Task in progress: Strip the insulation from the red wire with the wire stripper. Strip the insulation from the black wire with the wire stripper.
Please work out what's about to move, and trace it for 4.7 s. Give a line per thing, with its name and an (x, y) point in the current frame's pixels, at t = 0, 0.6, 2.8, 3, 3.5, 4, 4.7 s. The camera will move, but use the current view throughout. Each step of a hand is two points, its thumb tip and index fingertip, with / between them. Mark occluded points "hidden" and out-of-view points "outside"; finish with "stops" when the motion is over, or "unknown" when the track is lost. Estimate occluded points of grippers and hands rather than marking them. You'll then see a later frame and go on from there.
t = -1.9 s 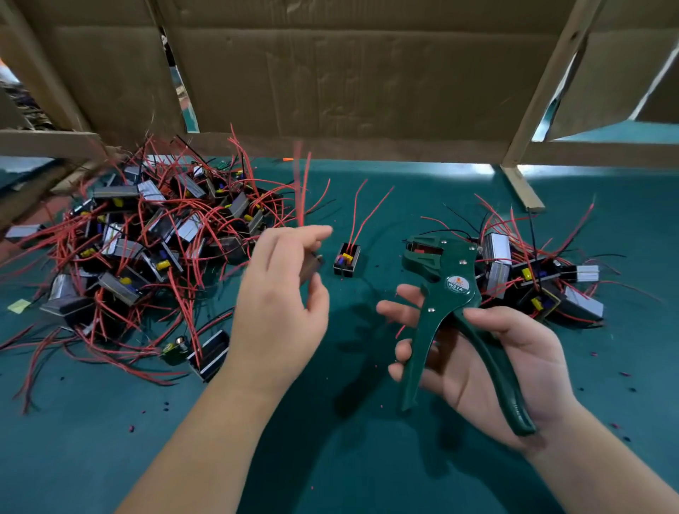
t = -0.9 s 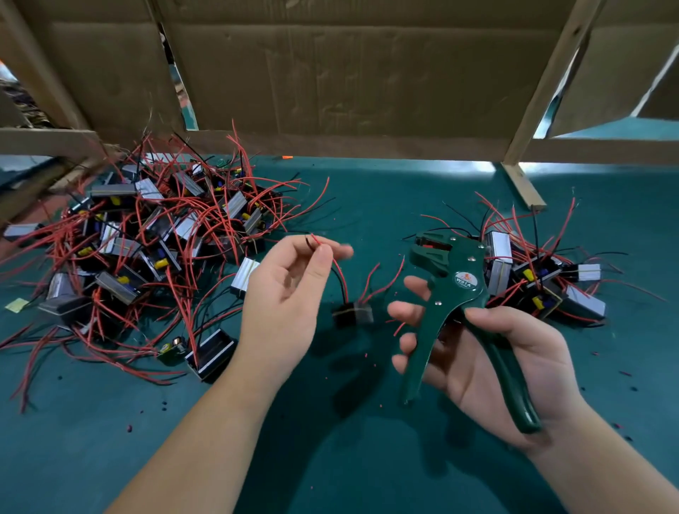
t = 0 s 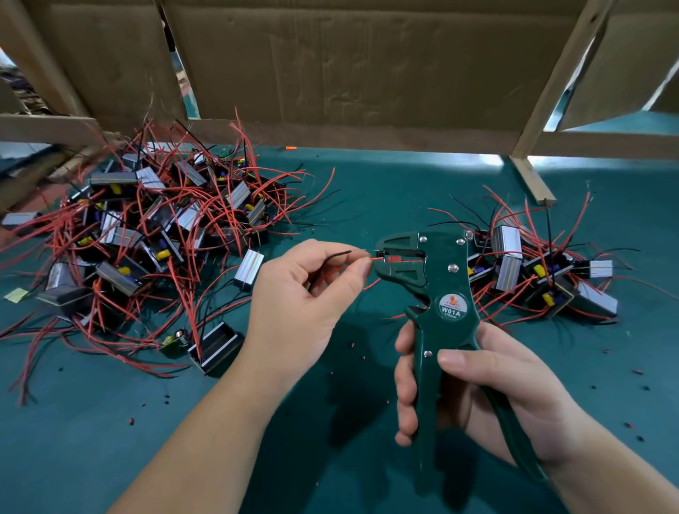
green wire stripper: (448, 323) (449, 326) (447, 326) (452, 326) (470, 317) (441, 326) (540, 270)
small black and silver module with wires: hidden hidden hidden hidden hidden (358, 316) (508, 243)
left hand: (366, 265)/(371, 262) (366, 265)/(374, 261) (360, 264)/(374, 256) (361, 263)/(375, 255) (364, 286)/(381, 290) (364, 272)/(379, 280) (247, 208)/(278, 236)
right hand: (439, 366)/(392, 346) (433, 353)/(400, 353) (455, 266)/(399, 277) (449, 349)/(403, 351) (446, 320)/(424, 343) (455, 355)/(369, 322) (494, 294)/(493, 270)

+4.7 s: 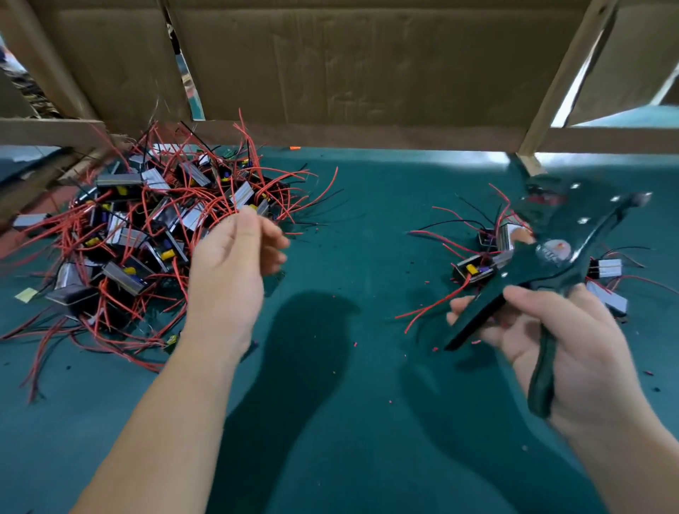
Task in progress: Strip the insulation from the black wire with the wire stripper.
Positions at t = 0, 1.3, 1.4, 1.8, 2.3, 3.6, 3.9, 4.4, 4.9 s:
green wire stripper: (544, 267) (522, 276) (501, 283) (489, 292) (441, 326) (469, 297) (465, 299) (475, 293) (456, 320)
small black and silver module with wires: hidden (339, 254) (364, 264) (429, 330) (391, 375) (364, 328) (376, 354) hidden hidden
left hand: (249, 207)/(280, 234) (323, 232)/(325, 219) (339, 255)/(352, 242) (359, 341)/(416, 339) (397, 305)/(392, 325) (362, 261)/(379, 292) (403, 286)/(408, 301) (389, 275)/(390, 287) (365, 255)/(370, 261)
right hand: (498, 292)/(496, 267) (506, 299)/(453, 255) (514, 309)/(431, 267) (513, 312)/(407, 280) (447, 353)/(382, 341) (489, 331)/(396, 284) (476, 337)/(396, 272) (493, 339)/(408, 268) (412, 379)/(374, 354)

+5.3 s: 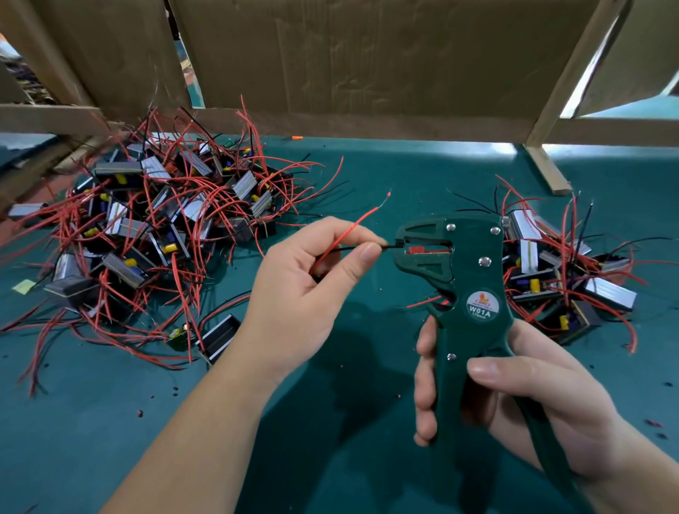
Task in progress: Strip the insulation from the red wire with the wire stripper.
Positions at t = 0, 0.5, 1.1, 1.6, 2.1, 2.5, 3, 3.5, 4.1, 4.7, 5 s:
green wire stripper: (476, 325) (477, 327) (500, 310) (462, 310) (468, 324) (469, 330) (471, 329) (489, 299) (461, 317) (560, 259) (556, 260)
small black and silver module with wires: hidden hidden (343, 322) (332, 327) (328, 325) (330, 326) (332, 327) (342, 325) (388, 302) (479, 264) (520, 247)
left hand: (379, 247)/(388, 249) (381, 247)/(388, 256) (369, 257)/(378, 245) (367, 257)/(373, 266) (391, 260)/(382, 265) (379, 258)/(373, 278) (384, 263)/(378, 266) (340, 247)/(356, 238) (267, 205)/(272, 220) (241, 244)/(232, 212) (247, 255)/(217, 226)
right hand: (461, 368)/(411, 346) (458, 351)/(420, 354) (504, 323)/(450, 346) (471, 340)/(414, 333) (410, 356)/(472, 380) (453, 375)/(412, 361) (459, 355)/(422, 363) (498, 322)/(427, 308) (469, 373)/(385, 322) (517, 290)/(515, 268) (516, 292)/(505, 268)

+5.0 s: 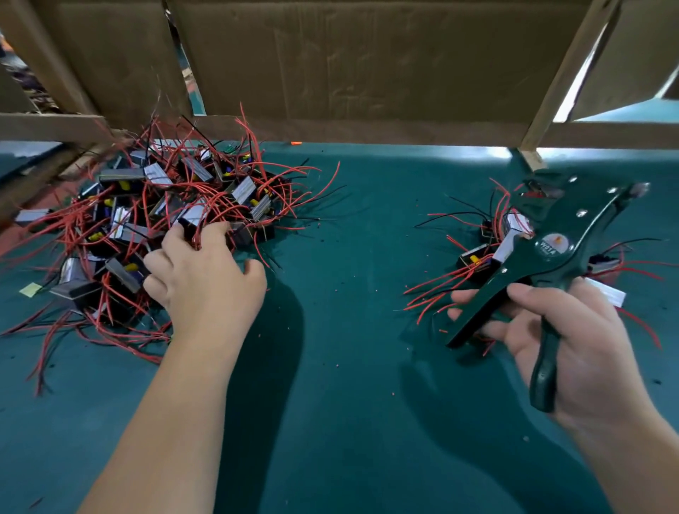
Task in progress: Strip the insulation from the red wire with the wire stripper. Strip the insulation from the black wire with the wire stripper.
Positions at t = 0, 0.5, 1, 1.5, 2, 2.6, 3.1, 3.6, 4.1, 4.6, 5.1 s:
green wire stripper: (541, 261) (516, 272) (517, 273) (492, 285) (438, 317) (443, 310) (443, 318) (449, 323) (451, 324) (453, 322) (470, 301)
small black and silver module with wires: (244, 191) (269, 190) (441, 252) (411, 260) (365, 294) (327, 305) (332, 309) (333, 313) (332, 315) (335, 317) (331, 310)
left hand: (246, 258)/(217, 230) (273, 223)/(266, 195) (390, 303)/(417, 280) (380, 262)/(390, 306) (355, 244)/(354, 249) (343, 243)/(361, 242) (369, 252)/(377, 251) (376, 258)/(384, 257) (371, 256)/(376, 259) (379, 257)/(384, 258) (335, 235)/(367, 242)
right hand: (503, 292)/(494, 269) (496, 299)/(470, 269) (507, 272)/(429, 248) (498, 300)/(410, 260) (422, 340)/(362, 309) (449, 356)/(375, 327) (436, 362)/(388, 342) (433, 359)/(393, 350) (431, 360)/(397, 350) (431, 359)/(402, 352) (442, 301)/(428, 324)

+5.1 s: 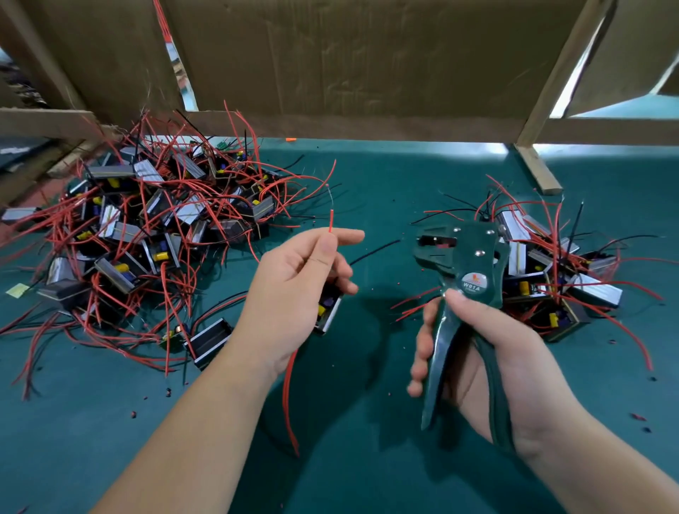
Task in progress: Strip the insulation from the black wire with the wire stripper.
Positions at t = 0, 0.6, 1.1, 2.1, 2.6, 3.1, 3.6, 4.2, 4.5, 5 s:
green wire stripper: (468, 300) (438, 323) (438, 323) (488, 291) (428, 331) (504, 278) (511, 278) (522, 280) (461, 291) (482, 287)
small black and silver module with wires: (327, 311) hidden hidden (336, 285) (344, 246) hidden hidden (479, 266) hidden hidden
small black and silver module with wires: (263, 208) (263, 208) (263, 208) (263, 208) (263, 208) (263, 208) (280, 238) (320, 293) (316, 282) (336, 290)
left hand: (330, 234)/(363, 240) (364, 256)/(377, 264) (361, 255)/(370, 254) (342, 285)/(338, 283) (360, 257)/(358, 273) (287, 272)/(269, 238) (316, 238)/(320, 221) (300, 254)/(292, 252) (348, 270)/(327, 272) (355, 253)/(341, 259)
right hand: (439, 300)/(425, 323) (442, 359)/(386, 353) (428, 360)/(390, 352) (468, 310)/(433, 296) (432, 386)/(350, 325) (464, 313)/(455, 283) (488, 303)/(462, 277) (484, 312)/(473, 286) (455, 332)/(403, 274) (465, 304)/(440, 284)

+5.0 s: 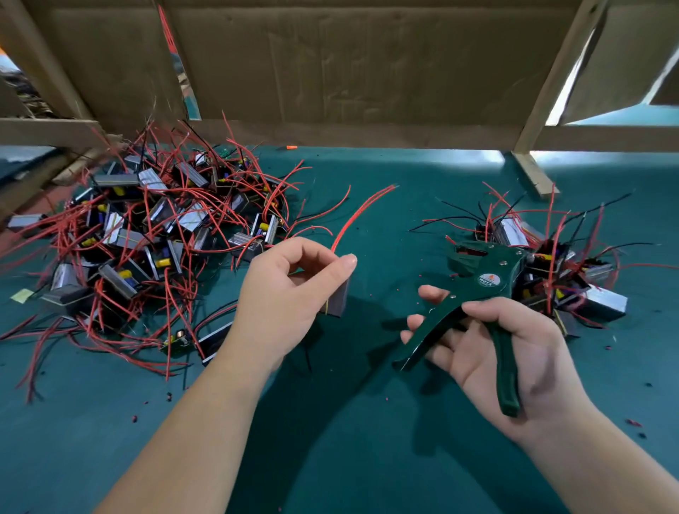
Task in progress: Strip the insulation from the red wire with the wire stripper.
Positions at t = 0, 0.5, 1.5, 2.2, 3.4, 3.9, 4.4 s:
green wire stripper: (480, 294) (487, 294) (450, 296) (465, 292) (437, 310) (443, 325) (442, 327)
small black and silver module with wires: (336, 297) (330, 276) (384, 293) (352, 273) (279, 266) (295, 272) (298, 272)
left hand: (355, 260)/(341, 266) (324, 238)/(328, 256) (344, 318)/(380, 327) (365, 294)/(360, 240) (348, 244)/(343, 248) (357, 257)/(358, 254) (358, 262)/(361, 257)
right hand: (463, 310)/(438, 290) (475, 308)/(443, 289) (476, 326)/(384, 280) (480, 327)/(398, 269) (439, 353)/(376, 309) (432, 366)/(387, 345) (421, 364)/(389, 350)

